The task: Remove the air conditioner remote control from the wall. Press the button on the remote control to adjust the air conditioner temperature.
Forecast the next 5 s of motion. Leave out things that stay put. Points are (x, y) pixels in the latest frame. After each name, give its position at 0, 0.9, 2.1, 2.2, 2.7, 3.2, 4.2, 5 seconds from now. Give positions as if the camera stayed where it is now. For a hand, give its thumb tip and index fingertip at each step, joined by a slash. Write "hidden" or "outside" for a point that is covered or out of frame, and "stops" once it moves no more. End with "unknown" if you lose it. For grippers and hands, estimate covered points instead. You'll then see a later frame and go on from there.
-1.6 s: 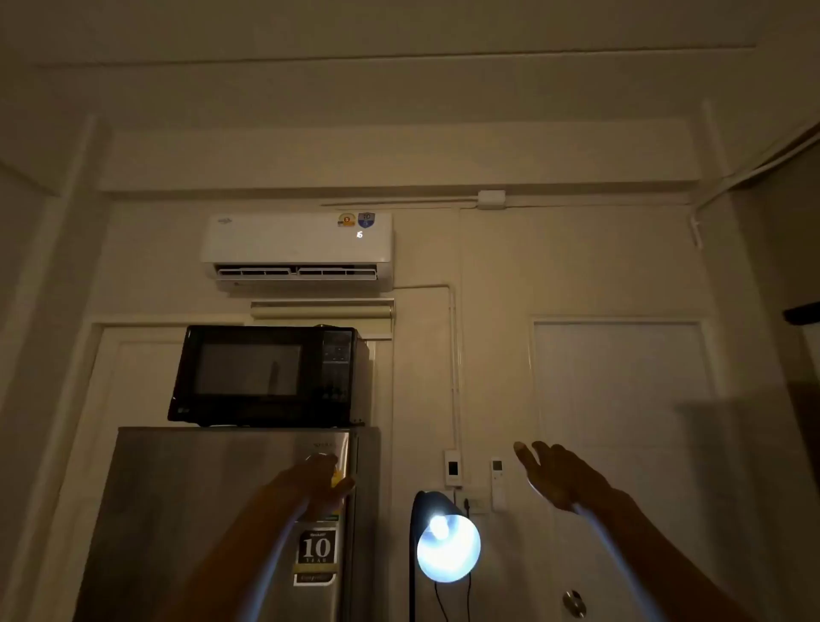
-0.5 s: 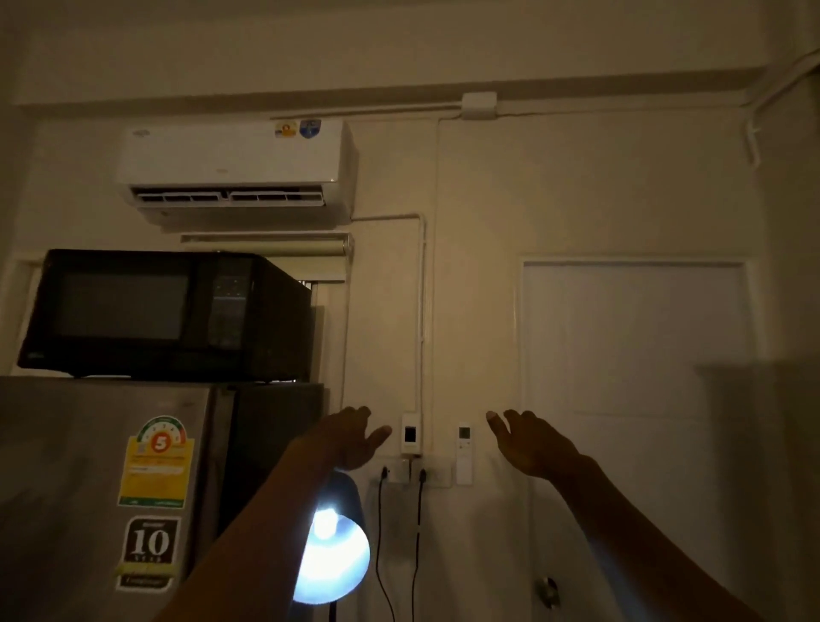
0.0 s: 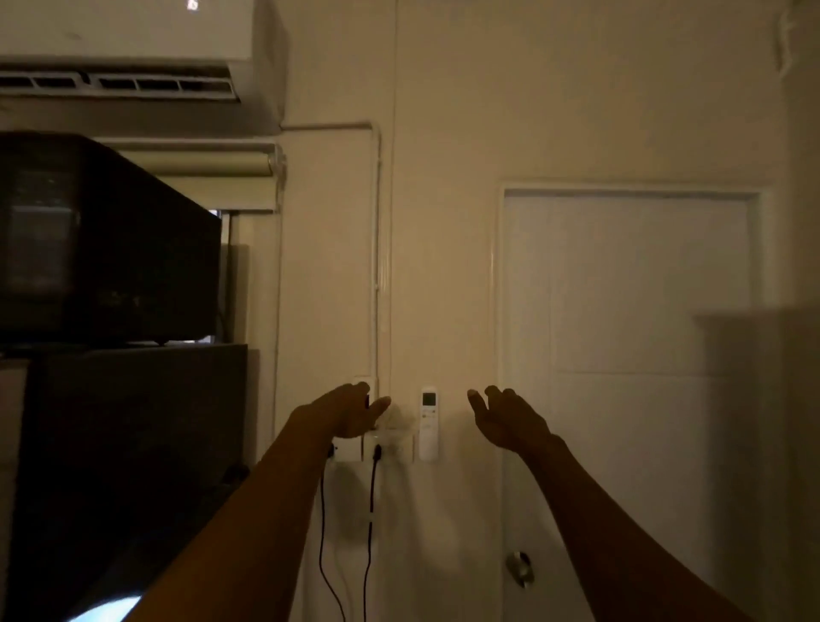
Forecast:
white AUX remote control: (429, 422) (429, 422) (424, 387) (422, 391) (405, 386) (344, 363) (57, 353) outside
left hand: (388, 398)/(364, 382) (415, 408)/(415, 398) (417, 380)/(412, 365) (415, 385)/(409, 371) (397, 378)/(390, 359) (335, 350)/(332, 328) (2, 326)/(23, 287) outside
right hand: (471, 391)/(488, 394) (441, 414)/(444, 407) (433, 377)/(434, 374) (432, 380)/(431, 378) (418, 371)/(420, 367) (360, 344)/(362, 339) (63, 327)/(93, 306) outside

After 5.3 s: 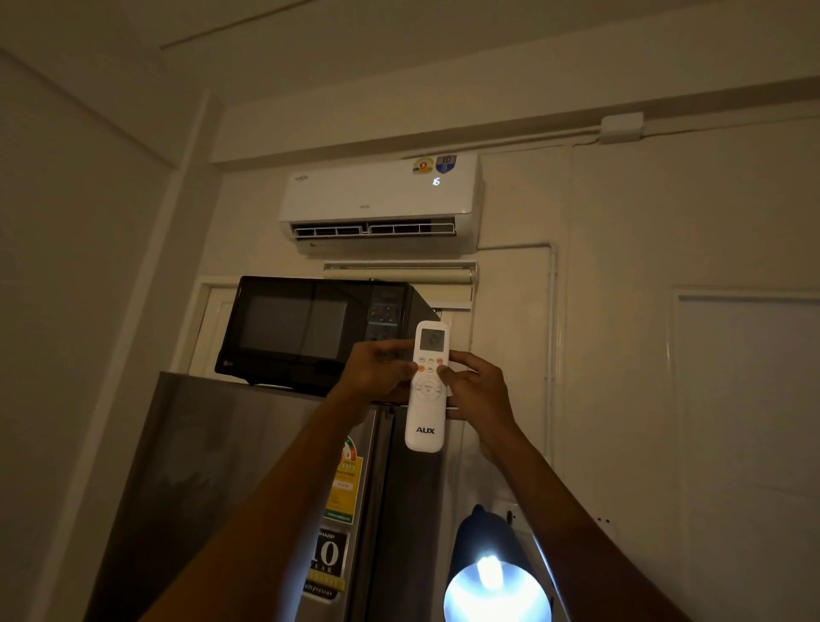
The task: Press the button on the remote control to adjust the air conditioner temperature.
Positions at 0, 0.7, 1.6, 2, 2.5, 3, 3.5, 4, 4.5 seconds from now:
white AUX remote control: (428, 386) (431, 380) (436, 375) (440, 365) (443, 337) (442, 343) (443, 352) stops
left hand: (415, 368)/(416, 346) (419, 362)/(422, 341) (424, 358)/(425, 337) (429, 347)/(428, 327) (431, 319)/(428, 298) (429, 325)/(425, 303) (430, 334)/(427, 313) stops
right hand: (437, 367)/(445, 354) (438, 363)/(446, 351) (445, 358)/(452, 345) (449, 348)/(456, 336) (451, 320)/(456, 308) (451, 326)/(456, 313) (453, 333)/(459, 323) (451, 335)/(453, 333) (452, 334)/(455, 333)

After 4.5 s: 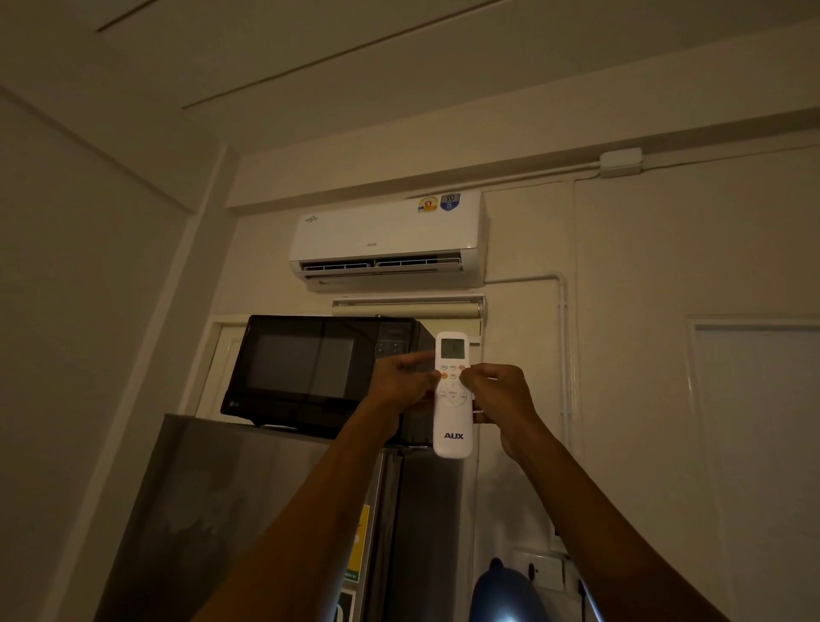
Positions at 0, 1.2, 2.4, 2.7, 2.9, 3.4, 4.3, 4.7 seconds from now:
white AUX remote control: (452, 394) (460, 405) (469, 406) (467, 409) (472, 409) (481, 446) (517, 448) (584, 444)
left hand: (439, 376)/(436, 355) (448, 388)/(444, 363) (458, 390)/(455, 365) (452, 392)/(451, 366) (457, 389)/(456, 361) (454, 430)/(456, 387) (493, 431)/(494, 391) (563, 427)/(564, 394)
right hand: (460, 372)/(463, 370) (470, 389)/(470, 378) (478, 392)/(479, 379) (475, 391)/(478, 378) (484, 390)/(481, 378) (496, 429)/(494, 409) (532, 430)/(524, 406) (597, 427)/(592, 408)

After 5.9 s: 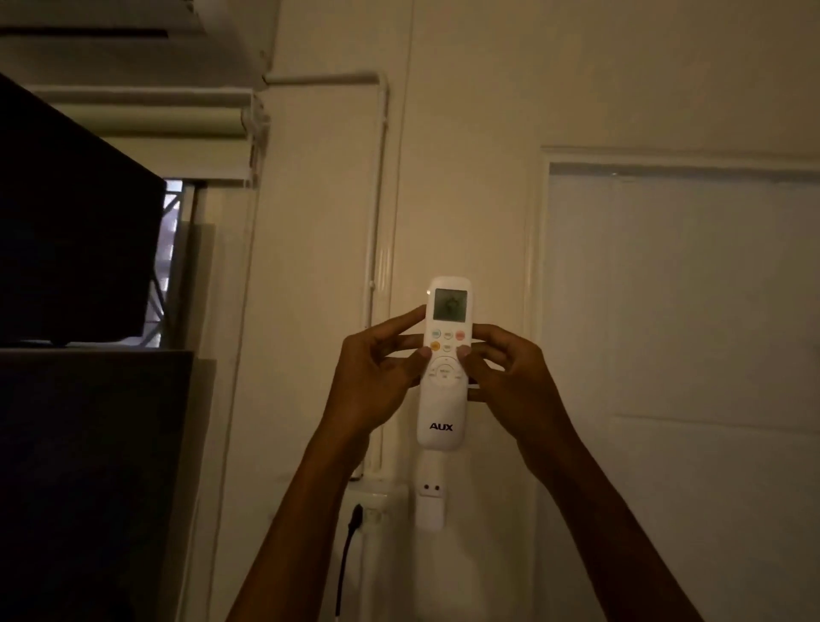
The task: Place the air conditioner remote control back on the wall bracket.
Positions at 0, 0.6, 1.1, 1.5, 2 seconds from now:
white AUX remote control: (445, 363) (438, 410) (435, 443) (433, 463) (433, 477)
left hand: (428, 352)/(426, 304) (426, 407)/(424, 377) (425, 439)/(420, 413) (424, 462)/(419, 438) (422, 469)/(418, 453)
right hand: (458, 344)/(460, 327) (446, 404)/(448, 388) (443, 441)/(446, 425) (440, 459)/(449, 441) (448, 483)/(446, 459)

